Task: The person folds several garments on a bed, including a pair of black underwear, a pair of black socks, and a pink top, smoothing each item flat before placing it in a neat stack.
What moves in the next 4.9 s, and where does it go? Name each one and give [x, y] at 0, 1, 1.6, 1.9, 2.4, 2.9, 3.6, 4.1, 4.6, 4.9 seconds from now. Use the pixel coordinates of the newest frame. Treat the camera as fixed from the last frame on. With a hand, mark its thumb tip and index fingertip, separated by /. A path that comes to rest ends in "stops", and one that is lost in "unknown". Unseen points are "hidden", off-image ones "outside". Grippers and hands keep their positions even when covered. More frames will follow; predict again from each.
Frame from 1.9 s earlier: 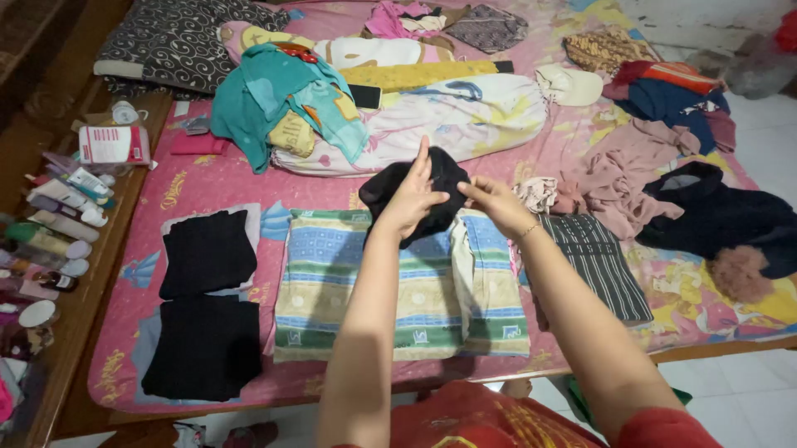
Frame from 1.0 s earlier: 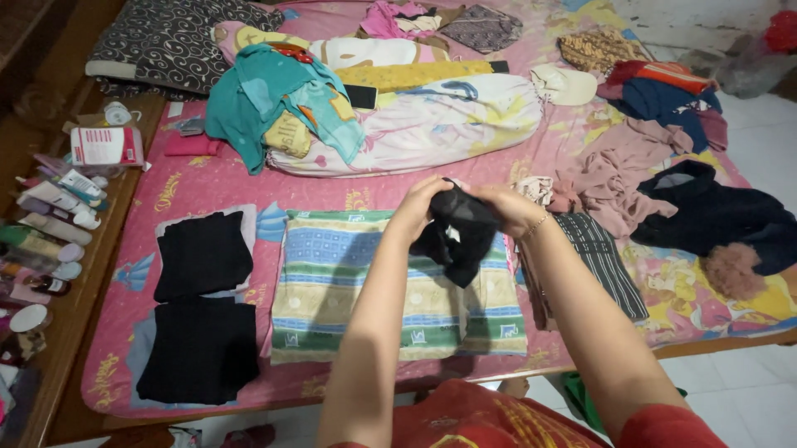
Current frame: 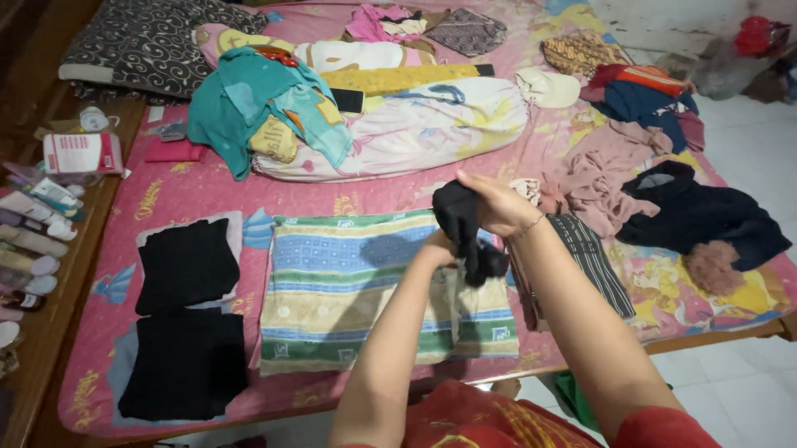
black underwear: [463, 230] [452, 239] [450, 221] [453, 212] [413, 216] [426, 264] [438, 297] [440, 295] [437, 298] [439, 302]
left hand: [471, 242]/[466, 225] [387, 253]/[371, 241] [460, 210]/[451, 188] [466, 162]/[455, 151] [385, 159]/[372, 162] [361, 187]/[354, 201] [402, 310]/[396, 313] [415, 311]/[401, 317] [404, 302]/[396, 310] [416, 291]/[407, 293]
right hand: [464, 171]/[453, 188] [527, 188]/[510, 185] [478, 183]/[467, 172] [455, 202]/[463, 188] [460, 233]/[452, 226] [484, 249]/[495, 251] [492, 270]/[488, 270] [475, 283]/[471, 261] [491, 279]/[492, 278] [477, 294]/[485, 281]

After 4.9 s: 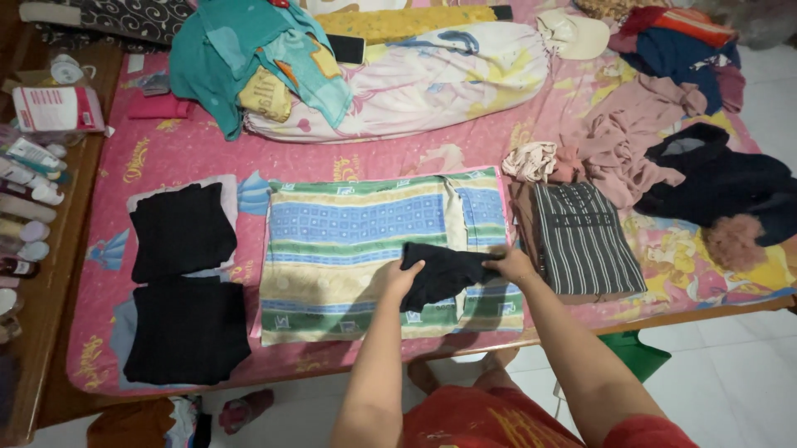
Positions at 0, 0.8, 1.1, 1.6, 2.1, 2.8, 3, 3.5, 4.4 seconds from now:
black underwear: [445, 273] [437, 246] [440, 234] [434, 186] [442, 255] [445, 284] [441, 278] [437, 267] [425, 239]
left hand: [421, 262]/[411, 263] [414, 247]/[407, 243] [415, 224]/[420, 223] [419, 174]/[396, 153] [386, 194]/[388, 183] [443, 241]/[433, 239] [431, 241]/[427, 235] [417, 240]/[409, 247] [423, 237]/[416, 233]
right hand: [484, 265]/[493, 251] [467, 239]/[477, 217] [422, 248]/[424, 224] [457, 167]/[453, 168] [504, 180]/[496, 184] [444, 219]/[448, 220] [436, 235]/[434, 213] [446, 230]/[436, 219] [430, 258]/[436, 250]

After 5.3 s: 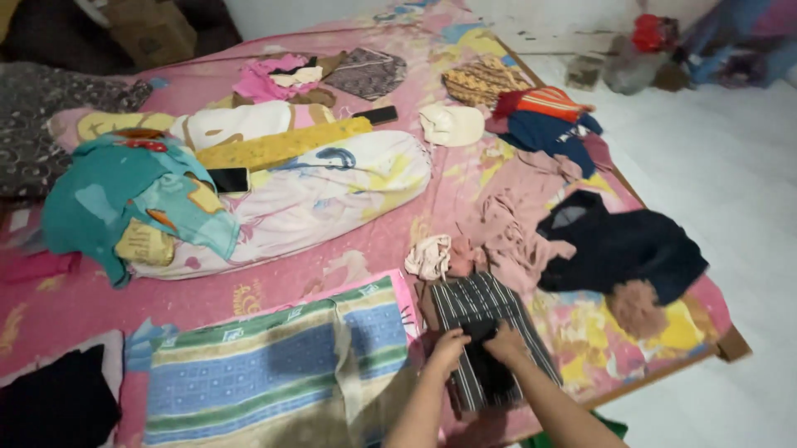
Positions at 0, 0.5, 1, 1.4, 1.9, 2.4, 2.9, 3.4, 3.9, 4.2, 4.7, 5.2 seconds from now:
pale pink underwear: [428, 256] [432, 265] [398, 264] [383, 323] [327, 337] [331, 364] [359, 398] [362, 401] [356, 422] [355, 423] [327, 392] [348, 380]
left hand: [472, 336]/[466, 328] [439, 318]/[437, 314] [404, 271]/[382, 252] [364, 303]/[356, 289] [262, 362]/[244, 344] [263, 378]/[263, 364] [322, 430]/[311, 421] [334, 374]/[334, 353] [319, 416]/[307, 395] [320, 423]/[312, 414] [305, 381]/[306, 375] [327, 390]/[330, 362]
right hand: [483, 345]/[494, 323] [434, 303]/[431, 283] [406, 257]/[400, 247] [376, 312]/[367, 296] [312, 342]/[312, 325] [347, 356]/[345, 340] [374, 404]/[380, 387] [356, 373]/[359, 359] [374, 399]/[382, 384] [374, 420]/[396, 401] [319, 394]/[328, 387] [345, 391]/[349, 376]

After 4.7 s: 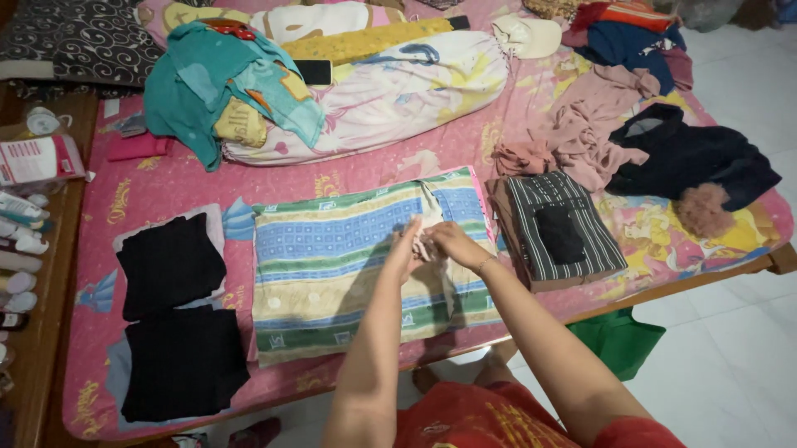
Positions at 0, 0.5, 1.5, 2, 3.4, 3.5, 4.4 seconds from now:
pale pink underwear: [426, 243] [453, 227] [572, 224] [576, 232] stops
dusty pink top: [594, 126] [594, 126] [599, 128] [589, 127] [438, 238] [433, 236] [408, 235]
left hand: [416, 223]/[410, 225] [441, 227]/[438, 209] [584, 226]/[577, 208] [562, 138]/[573, 139] [405, 196]/[415, 197] [401, 195]/[406, 197] [315, 217]/[304, 198]
right hand: [430, 233]/[430, 235] [462, 223]/[459, 218] [578, 180]/[581, 177] [598, 150]/[585, 164] [421, 210]/[423, 217] [415, 201]/[413, 205] [458, 214]/[461, 204]

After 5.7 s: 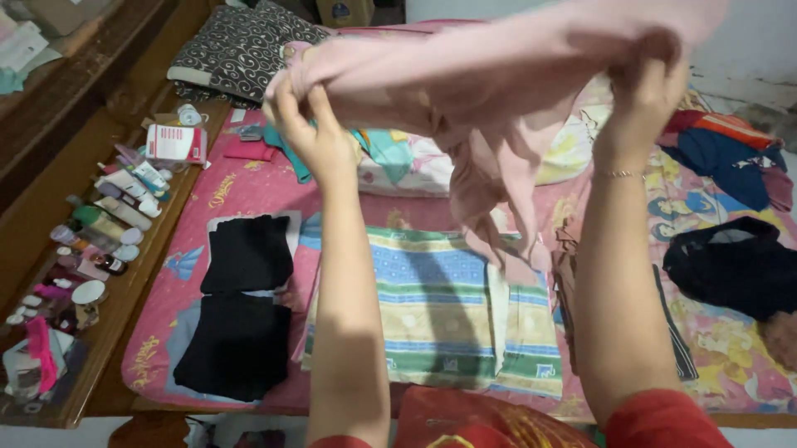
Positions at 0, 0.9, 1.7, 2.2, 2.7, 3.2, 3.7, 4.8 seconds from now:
dusty pink top: [492, 106] [442, 288] [444, 307] [442, 287] [425, 291] [416, 298] [405, 314] [415, 319]
left hand: [318, 84]/[298, 68] [415, 322]/[413, 324] [432, 361]/[426, 349] [451, 320]/[449, 315] [446, 287]/[438, 264] [428, 298]/[430, 308] [386, 274]/[388, 270] [390, 263]/[398, 259]
right hand: [654, 48]/[649, 30] [515, 340]/[506, 327] [489, 334]/[511, 315] [472, 321]/[506, 290] [443, 346]/[454, 339] [446, 269]/[444, 264] [421, 297]/[419, 286] [447, 265]/[447, 264]

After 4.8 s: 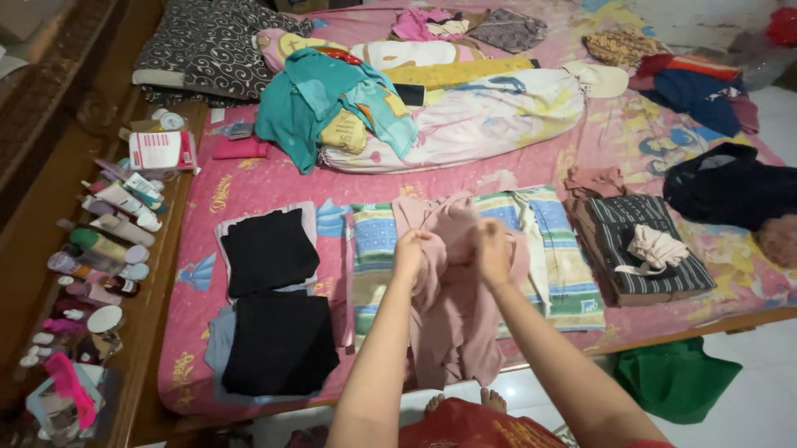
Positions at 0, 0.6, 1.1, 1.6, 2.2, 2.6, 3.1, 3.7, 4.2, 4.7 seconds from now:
dusty pink top: [453, 286] [453, 296] [442, 296] [458, 295] [469, 292] [459, 291] [454, 283] [483, 290] stops
left hand: [418, 237]/[424, 232] [437, 219]/[431, 204] [399, 249]/[391, 235] [408, 230]/[418, 231] [460, 208]/[461, 200] [444, 207]/[448, 196] [422, 201]/[429, 195] [454, 211]/[454, 193] [463, 196]/[462, 180] [463, 195]/[465, 184]
right hand: [483, 228]/[481, 227] [474, 266]/[489, 245] [463, 286]/[467, 279] [478, 211]/[472, 214] [475, 215]/[475, 204] [476, 238]/[476, 231] [504, 210]/[504, 206] [494, 214]/[480, 220] [488, 205]/[485, 186] [481, 197]/[479, 189]

